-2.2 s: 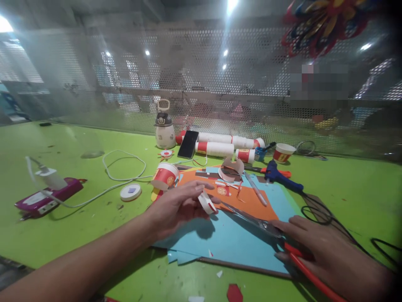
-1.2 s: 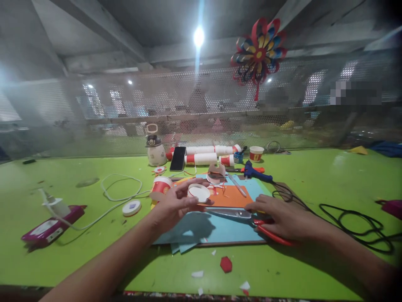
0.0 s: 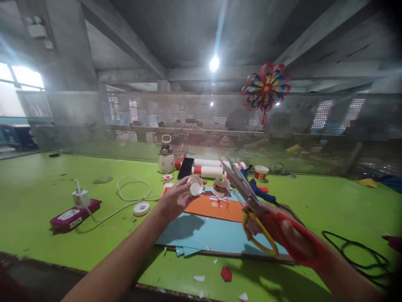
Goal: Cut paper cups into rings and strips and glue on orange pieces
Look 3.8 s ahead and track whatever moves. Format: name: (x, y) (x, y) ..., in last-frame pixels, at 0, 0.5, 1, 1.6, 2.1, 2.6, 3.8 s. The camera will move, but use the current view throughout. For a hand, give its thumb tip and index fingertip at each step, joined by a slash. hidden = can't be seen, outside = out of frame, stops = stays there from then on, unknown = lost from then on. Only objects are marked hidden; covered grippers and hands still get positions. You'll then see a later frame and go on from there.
red and yellow handled scissors: (258, 208) (256, 217) (255, 224) (256, 227) (257, 223) (257, 223) (253, 228)
white round paper cup bottom: (195, 185) (199, 191) (196, 186) (200, 188) (197, 186) (197, 185) (200, 193)
left hand: (192, 183)/(198, 178) (199, 200)/(204, 182) (202, 195)/(199, 172) (205, 197)/(204, 181) (198, 188)/(201, 177) (190, 179)/(202, 178) (195, 189)/(205, 182)

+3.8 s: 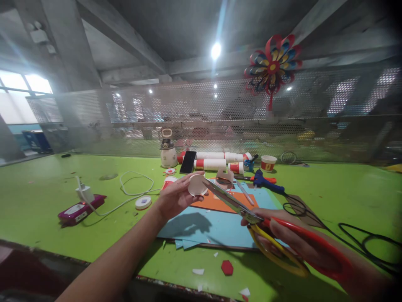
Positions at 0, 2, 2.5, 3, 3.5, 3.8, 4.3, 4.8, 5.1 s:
left hand: (191, 181)/(203, 174) (201, 193)/(207, 180) stops

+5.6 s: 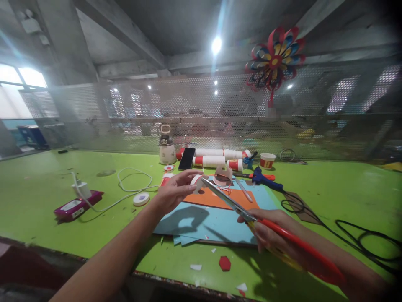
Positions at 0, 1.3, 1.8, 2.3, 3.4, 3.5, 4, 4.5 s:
red and yellow handled scissors: (251, 219) (253, 218) (254, 219) hidden (255, 222) (252, 220) (249, 223) (248, 228)
left hand: (197, 188)/(202, 174) (195, 193)/(205, 177) (196, 192)/(205, 177) (196, 193)/(205, 178) (196, 194)/(206, 179) (196, 193)/(205, 178) (203, 191)/(201, 170) (209, 192)/(202, 172)
right hand: (251, 224)/(249, 237) (256, 214)/(242, 225) (258, 217)/(245, 236) unknown

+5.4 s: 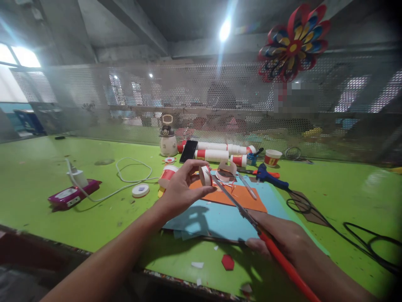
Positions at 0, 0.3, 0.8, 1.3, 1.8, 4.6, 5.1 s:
red and yellow handled scissors: (259, 230) (260, 230) (259, 223) (260, 228) (260, 229) hidden (268, 235)
white round paper cup bottom: (205, 176) (206, 177) (204, 176) (205, 177) (205, 177) (199, 190) (199, 191)
left hand: (217, 190)/(209, 168) (217, 190)/(208, 168) (214, 188)/(211, 168) (216, 190)/(210, 169) (216, 191)/(209, 168) (194, 177)/(211, 189) (195, 177)/(211, 191)
right hand: (246, 236)/(234, 217) (248, 237)/(235, 215) (260, 222)/(247, 238) (246, 231)/(239, 227) (247, 231)/(238, 225) unknown

